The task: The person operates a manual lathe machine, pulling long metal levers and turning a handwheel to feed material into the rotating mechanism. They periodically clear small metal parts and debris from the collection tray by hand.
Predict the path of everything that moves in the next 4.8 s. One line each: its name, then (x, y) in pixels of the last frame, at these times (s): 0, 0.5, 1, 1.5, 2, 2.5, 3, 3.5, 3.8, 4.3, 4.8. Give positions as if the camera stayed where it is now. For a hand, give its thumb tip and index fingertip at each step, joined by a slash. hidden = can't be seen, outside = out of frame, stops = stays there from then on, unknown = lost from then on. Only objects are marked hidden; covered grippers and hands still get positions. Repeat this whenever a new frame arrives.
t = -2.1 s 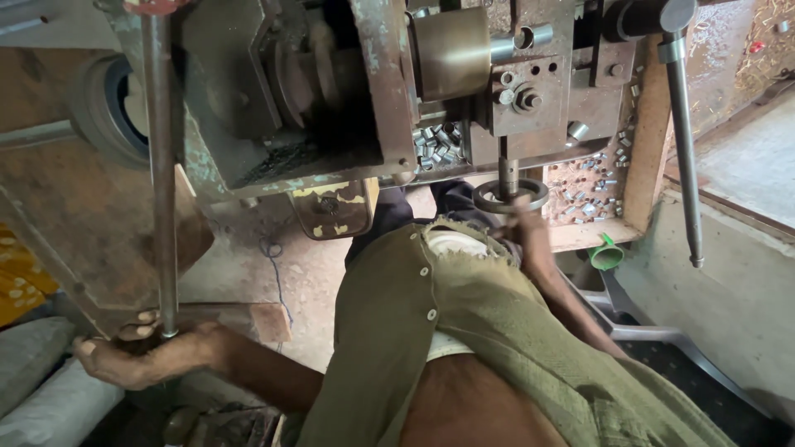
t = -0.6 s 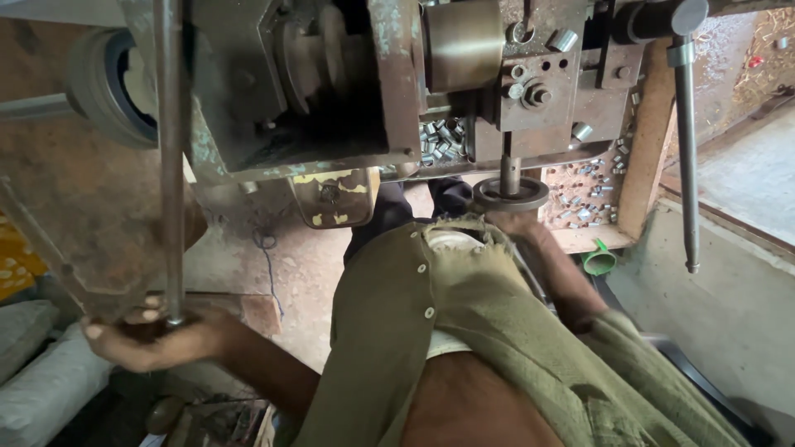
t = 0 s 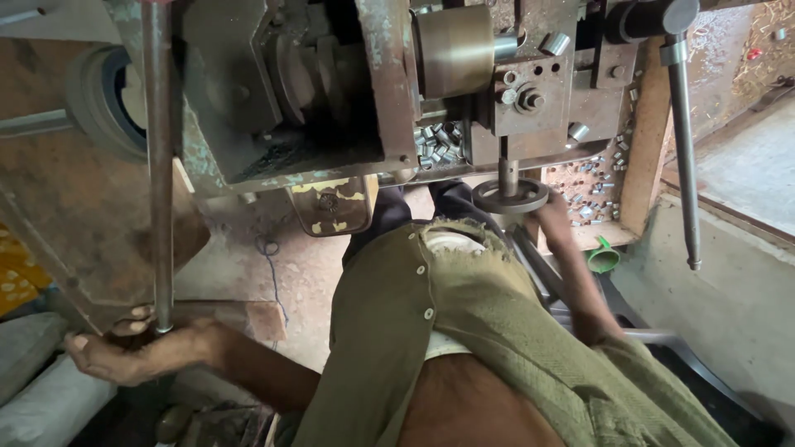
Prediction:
long steel lever with red top: (160, 164) (155, 165) (157, 163) (165, 161) (163, 164) (160, 167) (161, 167) (164, 162) (159, 167) (184, 168) (187, 169)
left hand: (88, 350)/(72, 324) (85, 349)/(70, 325) (89, 352)/(72, 324) (141, 310)/(95, 330) (126, 315)/(86, 328) (89, 353)/(72, 325) (91, 350)/(76, 322) (88, 347)/(74, 320) (101, 358)/(78, 321) (180, 314)/(132, 345) (187, 318)/(155, 338)
right hand: (506, 203)/(503, 199) (566, 183)/(522, 200) (551, 186)/(519, 208) (524, 225)/(513, 222) (485, 210)/(480, 207) (499, 209)/(493, 216) (570, 188)/(529, 211) (492, 205)/(491, 198) (520, 209)/(513, 203) (487, 228)/(475, 222) (497, 202)/(488, 195)

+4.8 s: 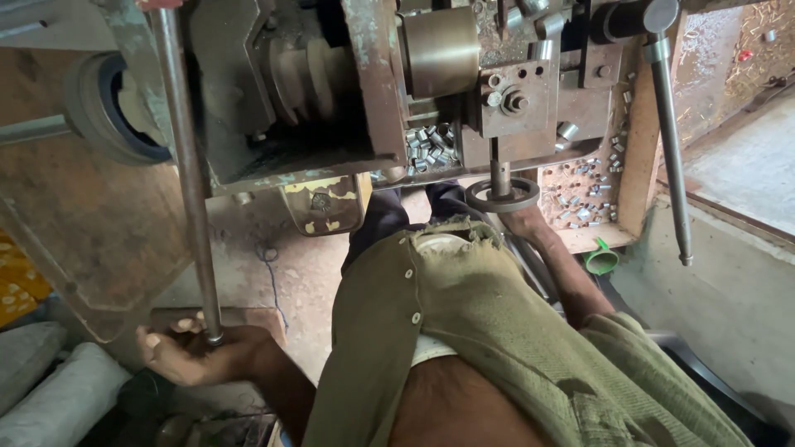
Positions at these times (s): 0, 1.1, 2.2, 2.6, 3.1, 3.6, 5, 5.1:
long steel lever with red top: (190, 174) (160, 174) (160, 177) (158, 179) (159, 181) (157, 183) (160, 174) (155, 172)
left hand: (190, 318)/(160, 338) (107, 353)/(110, 333) (114, 352)/(116, 332) (106, 358)/(94, 333) (94, 360)/(87, 334) (99, 366)/(88, 339) (91, 355)/(122, 339) (88, 356)/(121, 342)
right hand: (497, 203)/(488, 197) (490, 227)/(486, 219) (489, 220)/(483, 220) (558, 193)/(520, 204) (566, 189)/(539, 223) (566, 184)/(537, 212) (516, 207)/(513, 202) (495, 204)/(496, 193)

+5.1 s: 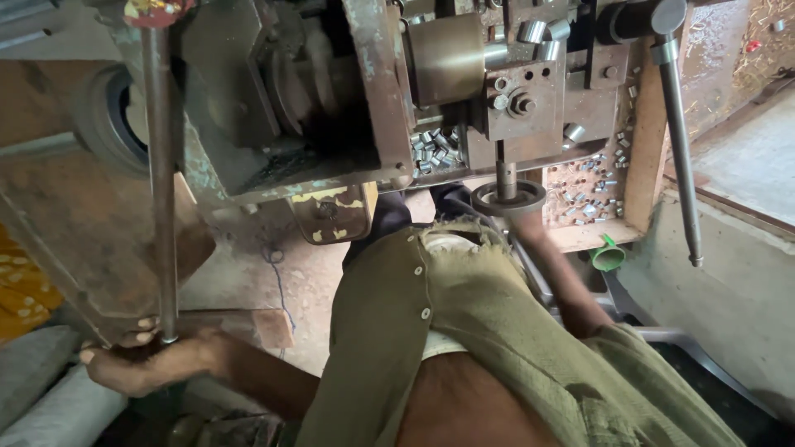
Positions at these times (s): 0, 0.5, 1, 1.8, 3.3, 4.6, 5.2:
left hand: (98, 363)/(130, 348) (111, 371)/(135, 346) (113, 369)/(139, 346) (165, 322)/(115, 362) (100, 368)/(127, 342) (92, 365)/(123, 342) (96, 358)/(124, 338)
right hand: (500, 205)/(502, 194) (572, 185)/(543, 218) (539, 199)/(517, 211) (498, 203)/(485, 194) (563, 191)/(531, 204) (503, 207)/(504, 201) (567, 182)/(535, 214)

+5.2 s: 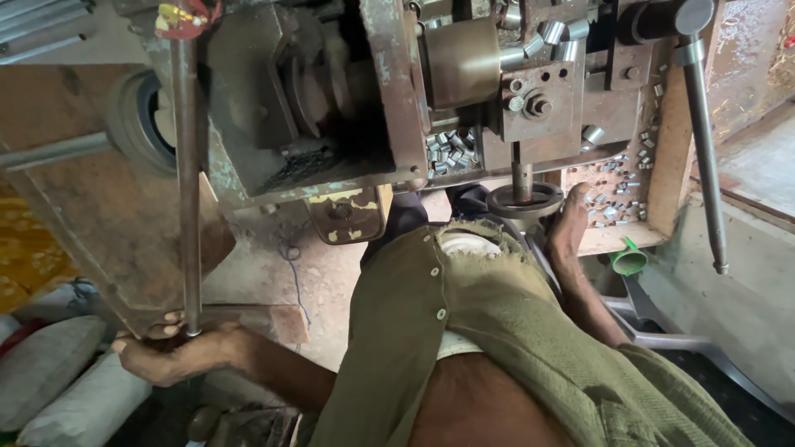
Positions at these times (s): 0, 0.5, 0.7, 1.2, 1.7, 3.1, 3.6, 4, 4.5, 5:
long steel lever with red top: (188, 180) (190, 180) (187, 176) (197, 183) (186, 178) (193, 173) (203, 179) (189, 174) stops
left hand: (129, 353)/(154, 334) (133, 358)/(159, 332) (130, 359)/(161, 338) (209, 325)/(152, 352) (135, 348)/(152, 334) (129, 349)/(164, 336) (194, 320)/(155, 347) (131, 349)/(164, 334) (127, 354)/(168, 340) (131, 361)/(166, 340)
right hand: (587, 187)/(554, 219) (562, 196)/(535, 220) (498, 203)/(491, 211) (505, 211)/(496, 207) (527, 213)/(520, 212) (504, 206)/(505, 202) (510, 210)/(502, 202) (532, 223)/(523, 223) (579, 191)/(537, 206) (586, 184)/(555, 214)

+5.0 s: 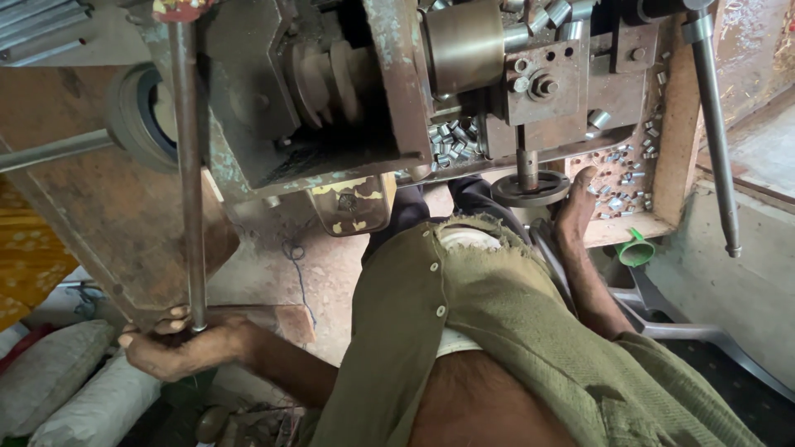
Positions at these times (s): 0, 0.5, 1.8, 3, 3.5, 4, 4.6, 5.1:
left hand: (135, 354)/(170, 334) (138, 348)/(174, 336) (129, 349)/(161, 335) (127, 354)/(162, 340) (211, 320)/(151, 346) (124, 353)/(163, 342) (118, 354)/(147, 330) (123, 356)/(157, 335)
right hand: (592, 172)/(561, 205) (510, 202)/(505, 208) (512, 209)/(505, 204) (488, 207)/(492, 205) (500, 210)/(497, 204) (534, 212)/(527, 215) (590, 179)/(550, 204) (562, 192)/(538, 206)

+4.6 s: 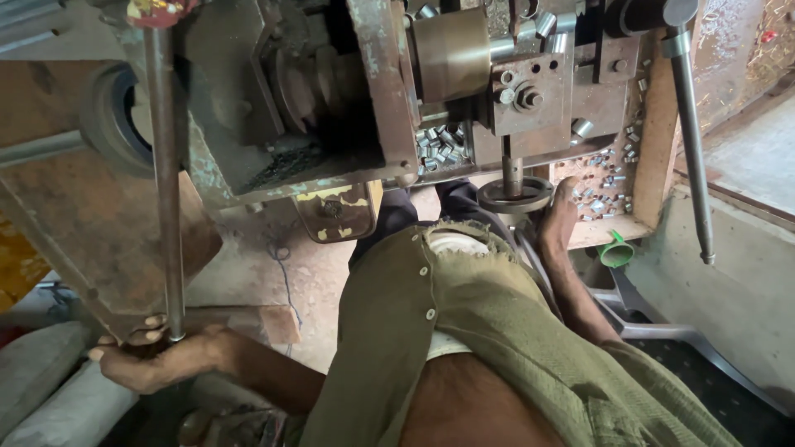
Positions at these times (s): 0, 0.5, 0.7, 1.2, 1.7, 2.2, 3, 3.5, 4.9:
left hand: (99, 358)/(129, 333) (104, 361)/(139, 338) (108, 357)/(139, 333) (186, 323)/(132, 355) (100, 361)/(140, 338) (98, 361)/(137, 340) (104, 355)/(145, 344) (167, 343)/(133, 343) (98, 354)/(129, 331)
right hand: (574, 180)/(535, 204) (547, 193)/(524, 206) (482, 205)/(481, 202) (495, 202)/(488, 197) (524, 206)/(517, 206) (568, 183)/(529, 195) (509, 207)/(500, 214) (489, 210)/(485, 205) (576, 178)/(549, 212)

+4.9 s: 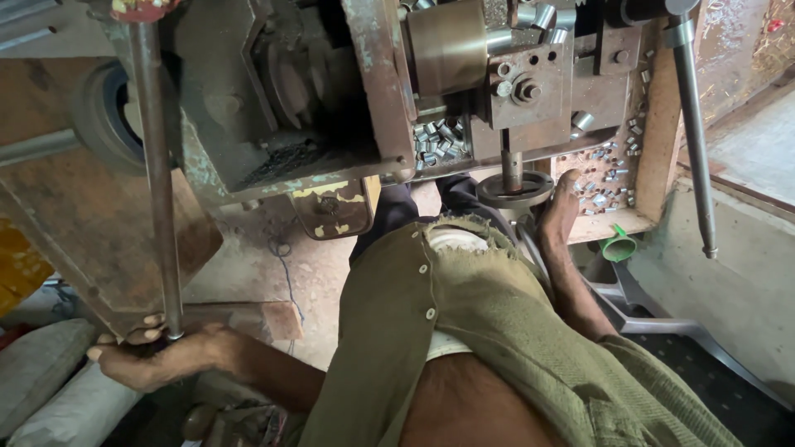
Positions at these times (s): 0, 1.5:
left hand: (97, 355)/(128, 332) (106, 367)/(141, 344)
right hand: (578, 175)/(551, 209) (515, 213)/(510, 207)

